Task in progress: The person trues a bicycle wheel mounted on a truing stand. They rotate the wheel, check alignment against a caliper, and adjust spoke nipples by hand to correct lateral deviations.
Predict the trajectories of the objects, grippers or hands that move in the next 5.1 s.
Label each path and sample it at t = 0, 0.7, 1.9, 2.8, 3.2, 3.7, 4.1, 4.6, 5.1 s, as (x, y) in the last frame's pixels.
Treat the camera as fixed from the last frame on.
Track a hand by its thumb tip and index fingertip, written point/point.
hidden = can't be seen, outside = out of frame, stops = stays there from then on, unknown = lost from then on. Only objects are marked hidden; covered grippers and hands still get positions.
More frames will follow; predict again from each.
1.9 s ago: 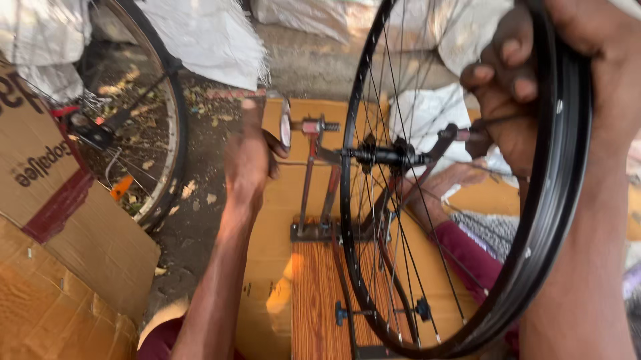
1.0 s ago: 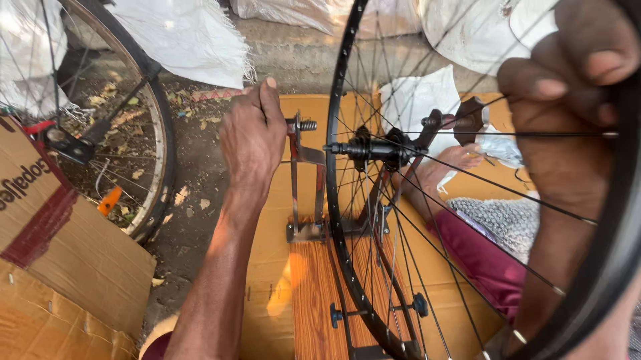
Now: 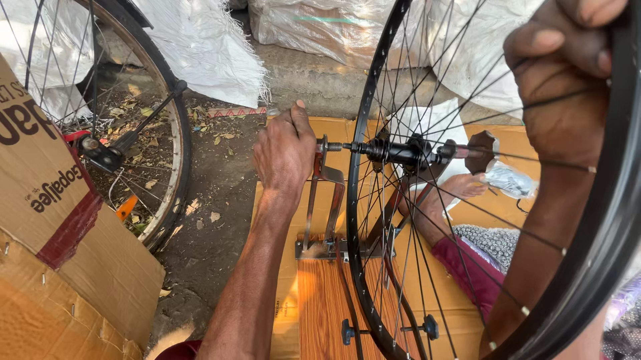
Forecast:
black spoked bicycle wheel without tire: (401, 153) (436, 152) (478, 152) (487, 148) (500, 154) (497, 152) (500, 153) (480, 159) (473, 154)
silver-edged star knob of truing stand: (301, 146) (311, 145) (317, 148) stops
left hand: (299, 103)/(305, 134) (331, 106)/(333, 135) (486, 124)/(449, 129) (488, 128)/(461, 124) (505, 129)/(480, 135) (496, 127)/(466, 131) (494, 124)/(472, 132) (477, 131)/(455, 133) (475, 127)/(446, 128)
right hand: (612, 37)/(595, 57) (637, 23)/(612, 56) (573, 78)/(568, 79) outside/(579, 122) outside/(631, 129) (613, 149)/(574, 126) (593, 165)/(568, 132) (580, 168)/(565, 131) (557, 159)/(549, 131)

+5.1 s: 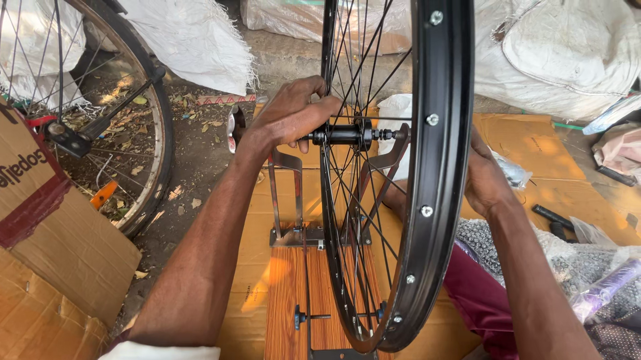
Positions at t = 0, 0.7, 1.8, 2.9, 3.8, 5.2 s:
black spoked bicycle wheel without tire: (348, 134) (346, 135) (338, 134) (334, 134) stops
dark brown star knob of truing stand: hidden hidden (423, 135) (412, 132) (395, 136) (399, 171)
left hand: (337, 102)/(323, 104) (339, 105)/(325, 103) (327, 100)/(307, 88) (329, 95)/(306, 96) (327, 137)/(310, 82) outside/(113, 352)
right hand: (444, 142)/(452, 110) (437, 152)/(441, 123) (417, 134)/(415, 124) (418, 100)/(405, 112) (398, 108)/(391, 115) (404, 91)/(389, 113)

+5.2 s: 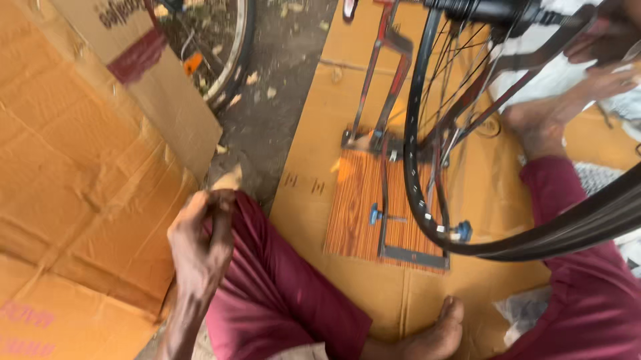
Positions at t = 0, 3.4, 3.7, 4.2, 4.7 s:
black spoked bicycle wheel without tire: (486, 12) hidden (493, 30) stops
right hand: outside (454, 55)/(442, 60) (463, 137)/(452, 134) (488, 199)/(476, 194) (581, 213)/(571, 203)

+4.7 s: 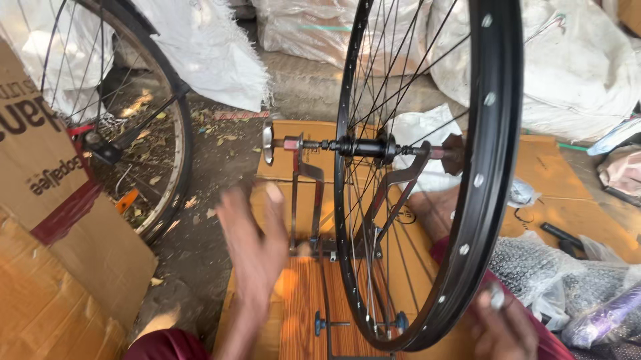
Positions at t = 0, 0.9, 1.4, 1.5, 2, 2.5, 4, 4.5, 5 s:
round silver spoke wrench: (496, 297) (463, 126) (470, 127) (469, 129) (468, 128) (468, 125) (471, 126) (470, 130) hidden
silver-edged star knob of truing stand: (268, 142) (284, 142) (288, 144) (289, 144) (277, 142) stops
left hand: (278, 196)/(262, 183) (281, 76)/(288, 109) (291, 99)/(293, 109) (296, 97)/(295, 100) (488, 205)/(468, 184) (300, 326)/(294, 315) (335, 311)/(308, 296) (458, 273)/(456, 240) (318, 239)/(326, 231)
right hand: (484, 276)/(476, 269) (457, 117)/(454, 126) (460, 118)/(456, 127) (460, 120)/(456, 129) (460, 117)/(460, 116) (457, 107)/(453, 116) (460, 111)/(455, 124) (460, 127)/(447, 138) (459, 112)/(445, 117)

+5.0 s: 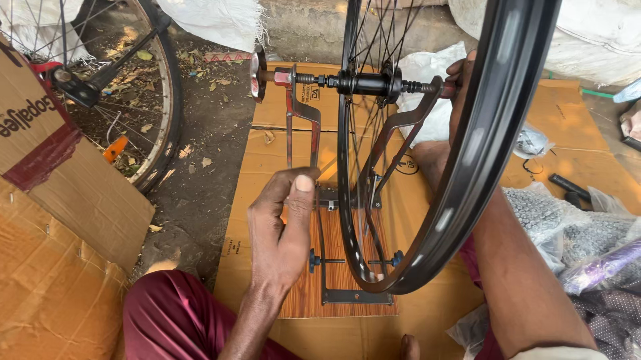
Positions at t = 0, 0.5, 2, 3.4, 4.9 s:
round silver spoke wrench: hidden hidden (495, 59) (425, 218) hidden
dark brown star knob of truing stand: (461, 88) hidden hidden (485, 93) (485, 93)
left hand: (303, 184)/(315, 177) (375, 185)/(414, 156) (367, 292)/(363, 275) (388, 292)/(370, 265) (395, 278)/(366, 244)
right hand: (475, 35)/(457, 43) (459, 51)/(453, 42) (485, 33)/(474, 46) (417, 237)/(451, 191) (411, 232)/(418, 185)

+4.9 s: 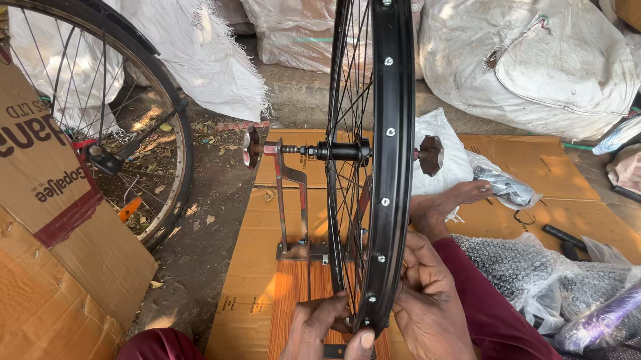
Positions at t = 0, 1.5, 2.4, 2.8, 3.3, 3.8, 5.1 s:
black spoked bicycle wheel without tire: (347, 151) (327, 147) (322, 146) (318, 146) (317, 146) (332, 147) (326, 140)
round silver spoke wrench: hidden (370, 154) (370, 168) (364, 175) (367, 175) (431, 160) (366, 176)
left hand: (369, 326)/(344, 293) (390, 278)/(355, 227) (343, 136)/(390, 166) (337, 164)/(384, 168) (324, 277)/(327, 235) (380, 281)/(365, 245) (387, 222)/(326, 157)
right hand: (380, 279)/(385, 235) (430, 163)/(358, 132) (371, 187)/(388, 142) (349, 215)/(371, 152) (334, 176)/(340, 157) (411, 167)/(412, 144) (377, 195)/(381, 153)

